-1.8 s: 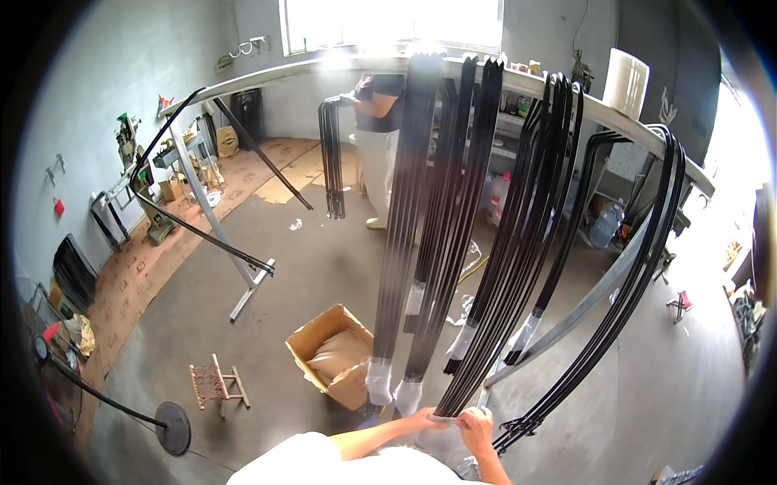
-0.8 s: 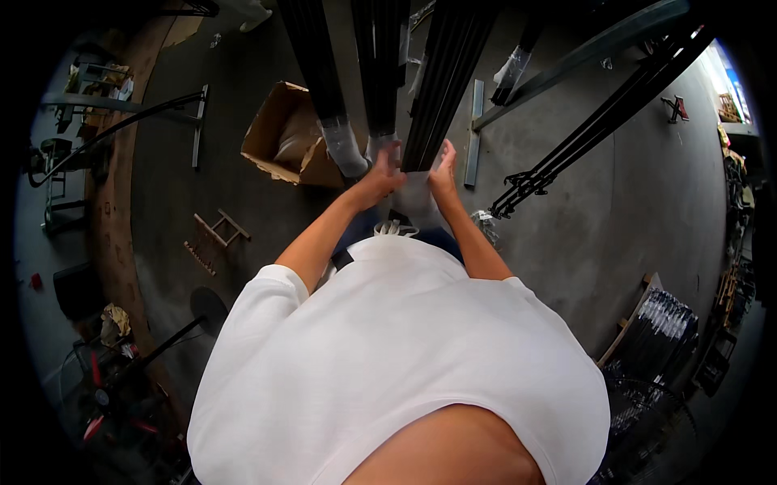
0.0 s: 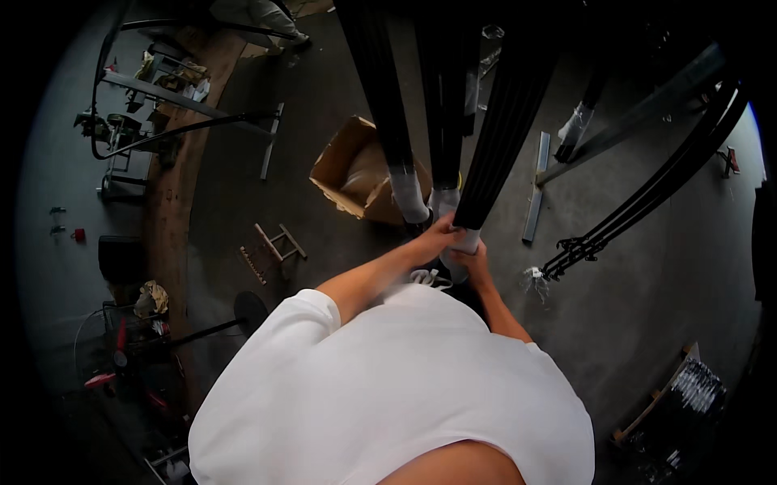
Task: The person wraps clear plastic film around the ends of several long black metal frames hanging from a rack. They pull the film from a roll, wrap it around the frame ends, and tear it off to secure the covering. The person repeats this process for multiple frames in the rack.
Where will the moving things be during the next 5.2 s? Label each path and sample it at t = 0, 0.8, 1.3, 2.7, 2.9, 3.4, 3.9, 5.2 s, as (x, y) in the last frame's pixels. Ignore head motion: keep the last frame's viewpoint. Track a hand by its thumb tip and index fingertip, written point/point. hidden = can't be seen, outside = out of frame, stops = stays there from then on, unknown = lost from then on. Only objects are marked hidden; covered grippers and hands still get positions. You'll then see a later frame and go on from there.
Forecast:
roll of clear plastic film: hidden hidden hidden hidden hidden (476, 280) (452, 282) (478, 283)
bundle of long black metal frames: (510, 97) (481, 129) (494, 132) (550, 3) (525, 6) (506, 126) (507, 143) (551, 170)
white foam sheet: (463, 247) (444, 250) (451, 246) (465, 248) (452, 243) (438, 256) (415, 270) hidden
left hand: (464, 233)/(470, 219) (424, 234)/(420, 225) (438, 236)/(432, 241) (466, 230)/(466, 217) (450, 228)/(447, 214) (441, 241)/(432, 224) (421, 240)/(433, 247) (485, 242)/(487, 245)
right hand: (450, 253)/(456, 232) (440, 257)/(437, 239) (443, 254)/(445, 236) unknown

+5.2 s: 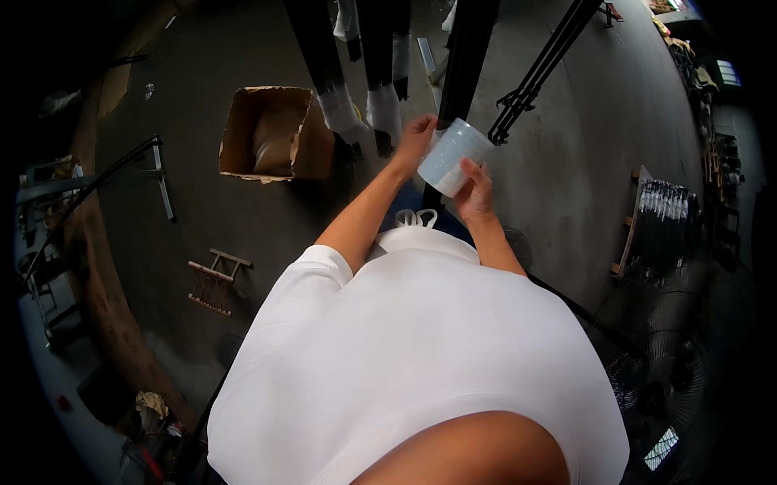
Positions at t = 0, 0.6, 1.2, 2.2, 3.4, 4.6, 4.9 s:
roll of clear plastic film: (454, 158) (453, 159) (465, 96) (375, 119) (371, 155) (460, 164) (442, 171)
bundle of long black metal frames: (471, 36) (462, 41) (451, 25) (435, 25) (447, 15) (449, 18) outside
white foam sheet: hidden hidden (441, 163) (411, 165) (421, 171) (431, 142) (406, 162)
left hand: (437, 123)/(439, 126) (432, 133)/(436, 136) (426, 135)/(424, 140) (398, 143)/(366, 105) (378, 177)/(372, 138) (457, 196)/(440, 156) (424, 123)/(429, 117)
right hand: (465, 162)/(460, 143) (466, 159)/(455, 142) (450, 111)/(461, 85) (413, 115)/(404, 101) (414, 134)/(409, 133) (441, 168)/(468, 155) (434, 166)/(452, 148)

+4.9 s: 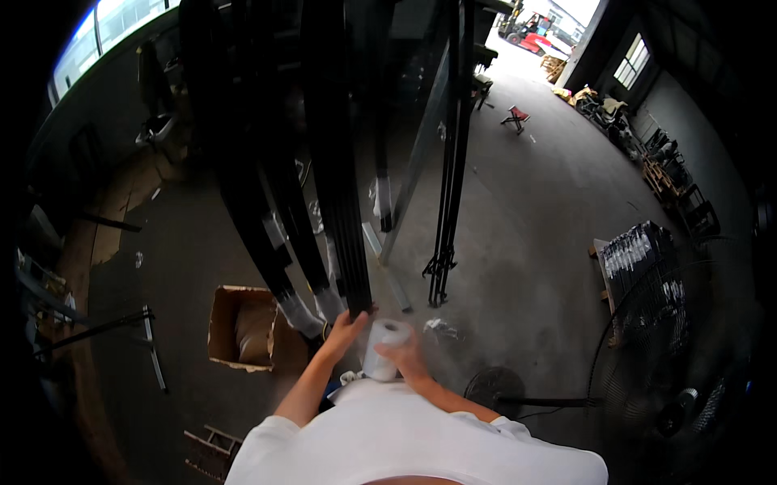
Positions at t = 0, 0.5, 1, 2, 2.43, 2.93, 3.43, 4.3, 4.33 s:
roll of clear plastic film: (386, 348) (377, 299) (325, 328) (304, 335) (311, 351) (419, 372) (321, 341) (340, 223) (341, 212)
bundle of long black metal frames: (334, 158) (335, 136) (298, 138) (280, 134) (296, 183) (325, 220) (330, 211) (345, 181) (345, 181)
white foam sheet: (358, 346) (372, 345) (362, 347) (349, 345) (344, 344) (337, 343) (345, 326) (351, 307) (351, 307)
left hand: (365, 313)/(370, 306) (360, 313)/(368, 312) (335, 342)/(321, 314) (299, 346)/(305, 315) (312, 372)/(320, 338) (399, 406)/(428, 357) (324, 355)/(326, 326) (351, 250)/(338, 199) (353, 240)/(339, 188)
right hand: (377, 346)/(392, 327) (365, 301)/(365, 289) (346, 312)/(332, 313) (330, 335)/(324, 327) (331, 335)/(330, 330) (323, 325)/(318, 317) (338, 309)/(333, 303) (337, 265)/(358, 203) (338, 256)/(359, 192)

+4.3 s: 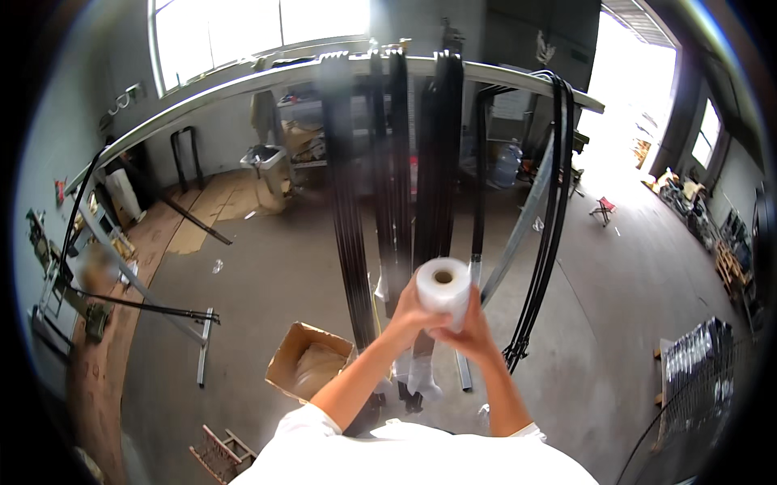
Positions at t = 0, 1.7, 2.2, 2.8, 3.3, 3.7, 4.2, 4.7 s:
white foam sheet: hidden hidden (312, 371) (318, 371) (297, 351) (439, 416) (525, 401) (511, 394)
bundle of black metal frames with brackets: (552, 224) (552, 224) (552, 224) (552, 224) (552, 224) (552, 224) (537, 268) (533, 275)
left hand: (450, 319)/(444, 272) (394, 191)/(398, 165) (312, 392)/(312, 386) (312, 384)/(313, 382) (303, 388)/(316, 384) (437, 384)/(448, 380) (531, 327)/(524, 319) (513, 331)/(510, 329)
right hand: (432, 329)/(461, 279) (498, 164)/(484, 149) (337, 415)/(334, 414) (333, 411)/(333, 411) (330, 383)/(315, 374) (470, 417)/(470, 417) (520, 380)/(523, 370) (513, 369)/(506, 355)

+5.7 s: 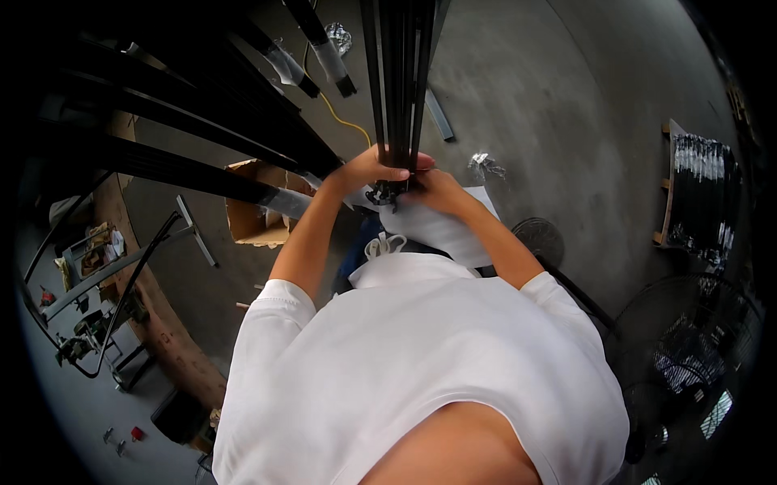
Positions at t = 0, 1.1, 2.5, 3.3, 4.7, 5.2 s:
white foam sheet: (443, 227) (421, 238) (421, 227) (421, 241) (414, 245) (400, 241)
bundle of black metal frames with brackets: (398, 67) (397, 111) (394, 87) (424, 107) (396, 149) (398, 144)
left hand: (410, 175)/(426, 157) (400, 184)/(391, 175) (391, 191)/(394, 179) (446, 180)/(457, 173) (378, 224)/(388, 176) (364, 207)/(386, 189)
right hand: (407, 195)/(408, 181) (408, 200)/(404, 194) (411, 171)/(421, 173) (435, 219)/(437, 195) (413, 206)/(412, 201) (414, 206)/(416, 200)

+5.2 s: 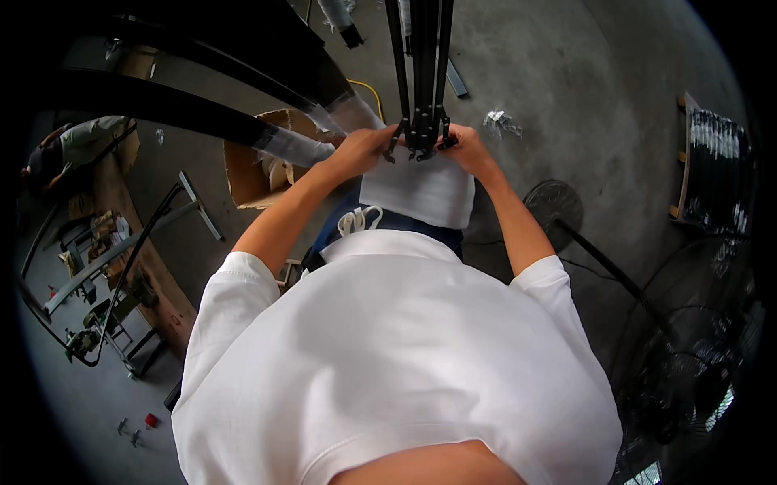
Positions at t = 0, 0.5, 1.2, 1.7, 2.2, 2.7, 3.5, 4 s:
white foam sheet: (419, 188) (420, 189) (421, 188) (413, 187) (399, 185) (397, 187) (398, 190) (398, 194)
bundle of black metal frames with brackets: (421, 48) (422, 46) (424, 41) (419, 39) (409, 41) (405, 42) (383, 51) (385, 49)
left hand: (377, 150)/(401, 129) (395, 144)/(410, 126) (401, 141)/(413, 130) (392, 128)/(398, 122) (402, 130)/(415, 123) (392, 139)/(407, 134) (386, 160)/(407, 137) (385, 161)/(406, 138)
right hand: (434, 149)/(436, 142) (432, 150)/(434, 141) (436, 148)/(436, 138) (430, 140)/(436, 129) (430, 138)/(434, 129) (431, 142)/(429, 134) (409, 152)/(420, 142) (408, 154)/(414, 141)

